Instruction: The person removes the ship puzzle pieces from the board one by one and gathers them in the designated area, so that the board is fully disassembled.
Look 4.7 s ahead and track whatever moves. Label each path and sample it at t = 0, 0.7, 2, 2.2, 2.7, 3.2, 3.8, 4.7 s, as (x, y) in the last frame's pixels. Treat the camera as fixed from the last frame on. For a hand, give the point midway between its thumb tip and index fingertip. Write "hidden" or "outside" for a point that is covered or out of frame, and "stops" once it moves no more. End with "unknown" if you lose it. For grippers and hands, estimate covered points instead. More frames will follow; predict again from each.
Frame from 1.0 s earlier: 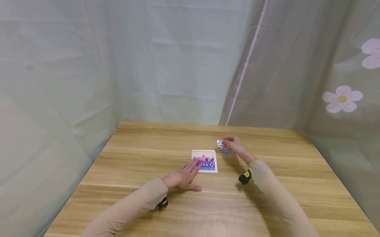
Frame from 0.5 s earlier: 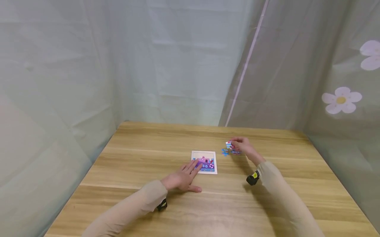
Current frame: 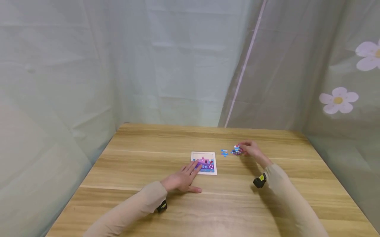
blue, white and red striped puzzle piece: (237, 149) (246, 151) stops
right hand: (233, 146) (242, 149) (238, 147) (235, 145) (223, 148) (212, 156) (206, 161) unknown

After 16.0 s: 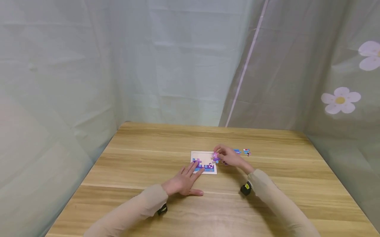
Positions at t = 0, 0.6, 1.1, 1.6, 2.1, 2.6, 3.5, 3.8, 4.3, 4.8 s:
pink ship-cabin puzzle piece: (216, 157) (221, 157) (226, 157) (231, 158) (235, 159) (238, 161) stops
right hand: (209, 154) (214, 154) (220, 154) (225, 155) (229, 156) (233, 158) (234, 160) (233, 160) (229, 155) (225, 152)

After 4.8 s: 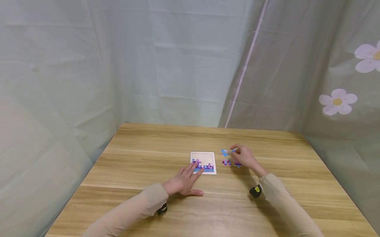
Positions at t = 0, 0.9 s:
right hand: (224, 152) (210, 156)

